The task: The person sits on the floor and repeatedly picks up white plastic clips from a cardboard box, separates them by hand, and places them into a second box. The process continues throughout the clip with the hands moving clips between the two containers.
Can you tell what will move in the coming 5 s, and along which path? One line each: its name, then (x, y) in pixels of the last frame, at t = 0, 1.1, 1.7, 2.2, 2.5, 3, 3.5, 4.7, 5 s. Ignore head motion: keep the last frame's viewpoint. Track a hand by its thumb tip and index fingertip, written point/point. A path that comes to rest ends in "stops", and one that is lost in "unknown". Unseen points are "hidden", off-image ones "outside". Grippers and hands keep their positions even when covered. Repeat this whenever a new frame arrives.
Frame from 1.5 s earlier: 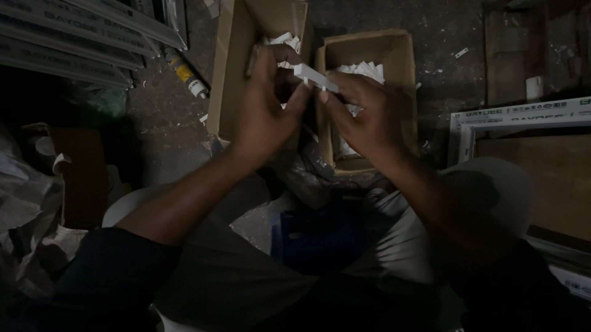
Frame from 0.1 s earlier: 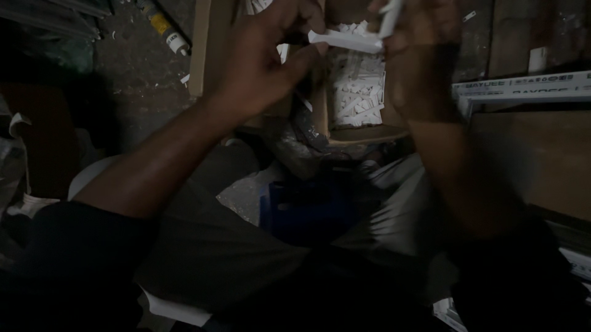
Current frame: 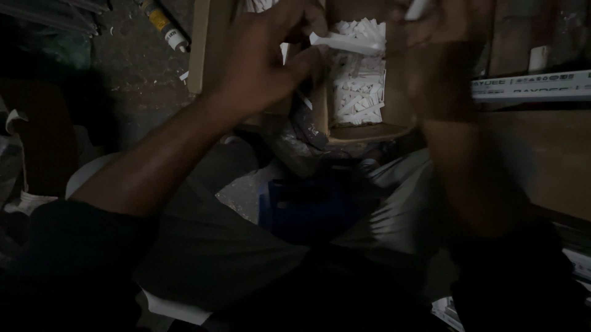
white plastic clip: hidden hidden hidden (290, 14) (321, 38) (318, 14) (319, 22) (348, 15) outside
right hand: outside (401, 43)/(421, 3) (380, 38)/(394, 10) (362, 36)/(364, 9) (364, 33)/(353, 28) (352, 47)/(344, 32) (343, 56)/(336, 42) (349, 52)/(343, 66) (366, 37)/(360, 56)

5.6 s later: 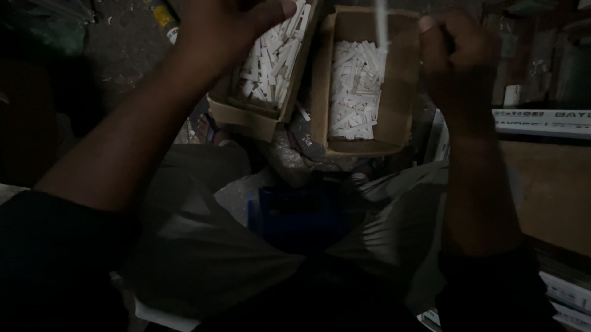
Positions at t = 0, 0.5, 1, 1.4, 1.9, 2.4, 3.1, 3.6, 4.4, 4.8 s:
white plastic clip: (360, 36) (374, 51) hidden hidden hidden hidden hidden hidden hidden hidden
white plastic clip: hidden hidden hidden hidden hidden hidden (340, 64) (349, 92) (366, 89) (351, 70)
left hand: (286, 9)/outside (332, 73)/(333, 44) (293, 37)/(285, 17) (258, 89)/(261, 68) (259, 100)/(264, 85) (251, 57)/(253, 42) (330, 70)/(345, 33) (344, 68)/(367, 45) (347, 64)/(359, 46) (354, 104)/(356, 27)
right hand: (427, 27)/(426, 43) (397, 55)/(397, 43) (436, 23)/(440, 32) (409, 36)/(415, 45) (397, 50)/(400, 49) (377, 57)/(381, 48) (352, 66)/(335, 62) (363, 88)/(351, 86) (380, 74)/(377, 90) (366, 75)/(366, 88)

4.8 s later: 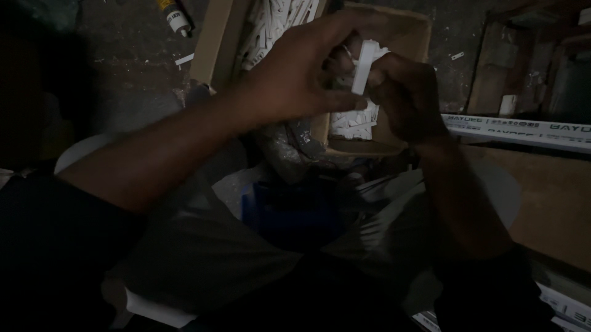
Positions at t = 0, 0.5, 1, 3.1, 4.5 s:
white plastic clip: (364, 68) (379, 47) (379, 42) (404, 55) hidden
left hand: (366, 103)/(375, 26) (351, 91)/(344, 62) (345, 75)/(342, 59) (310, 35)/(298, 26) (242, 70)/(244, 61)
right hand: (377, 75)/(374, 88) (395, 51)/(382, 67) (362, 67)/(352, 81) (442, 60)/(448, 58) (417, 62)/(427, 52)

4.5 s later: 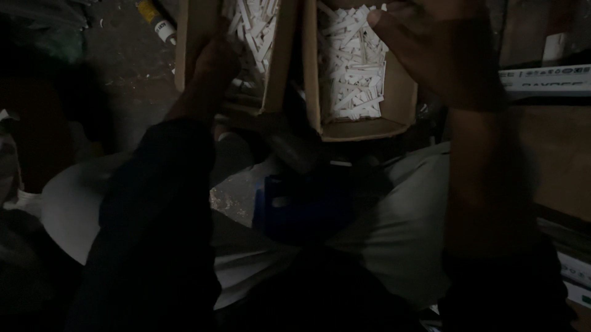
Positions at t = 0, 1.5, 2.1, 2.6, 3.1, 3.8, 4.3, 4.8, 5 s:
white plastic clip: hidden (295, 78) (296, 73) (294, 73) (294, 81) (326, 19) (327, 12) (312, 22) (300, 27)
left hand: (225, 67)/(226, 57) (300, 49)/(286, 39) (298, 53)/(294, 46) (306, 62)/(290, 55) (300, 55)/(283, 66) (302, 67)/(304, 55) (296, 52)/(298, 37) (277, 24)/(280, 4) (274, 19)/outside
right hand: (384, 24)/(395, 9) (300, 73)/(310, 74) (306, 67)/(323, 78) (305, 79)/(314, 77) (304, 82)/(318, 86) (337, 20)/(339, 52) (346, 14)/(343, 51) (334, 22)/outside (318, 38)/(316, 35)

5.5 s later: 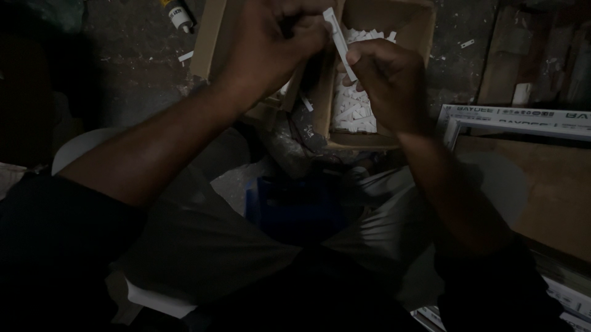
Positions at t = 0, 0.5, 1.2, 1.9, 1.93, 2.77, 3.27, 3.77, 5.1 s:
white plastic clip: (340, 44) (336, 47) (339, 34) (341, 37) (341, 46) (351, 75) (357, 65) hidden hidden
left hand: (324, 26)/(332, 14) (323, 28)/(333, 8) (327, 23)/outside (327, 33)/(330, 2) (328, 35)/(330, 6) (323, 83)/(319, 45) (327, 74)/(323, 46) (283, 60)/(282, 38) (273, 3)/outside
right hand: (354, 54)/(345, 57) (341, 65)/(343, 54) (346, 62)/(339, 44) (346, 60)/(341, 39) (351, 60)/(341, 44) (458, 41)/(450, 27) (372, 75)/(368, 56) (402, 61)/(422, 37) (372, 40)/(368, 27)

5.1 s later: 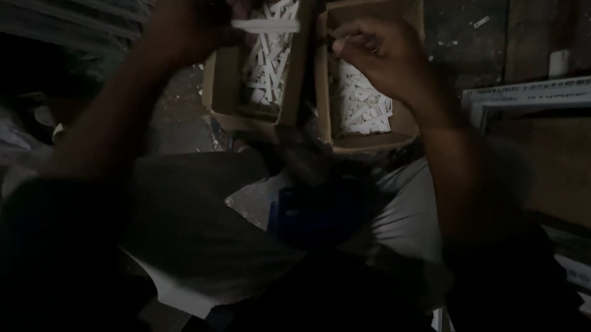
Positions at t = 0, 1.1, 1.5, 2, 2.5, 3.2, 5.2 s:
white plastic clip: (265, 26) (303, 28) (300, 29) (295, 37) (313, 84) (321, 71) hidden
left hand: (247, 35)/(241, 4) (277, 32)/(274, 12) (277, 28)/(274, 5) (274, 32)/(269, 8) (307, 71)/(309, 49) (297, 80)/(289, 66) unknown
right hand: (337, 47)/(334, 36) (330, 42)/(330, 22) (323, 50)/(327, 29) (309, 71)/(315, 49) (321, 60)/(320, 58) outside (336, 55)/(335, 34)

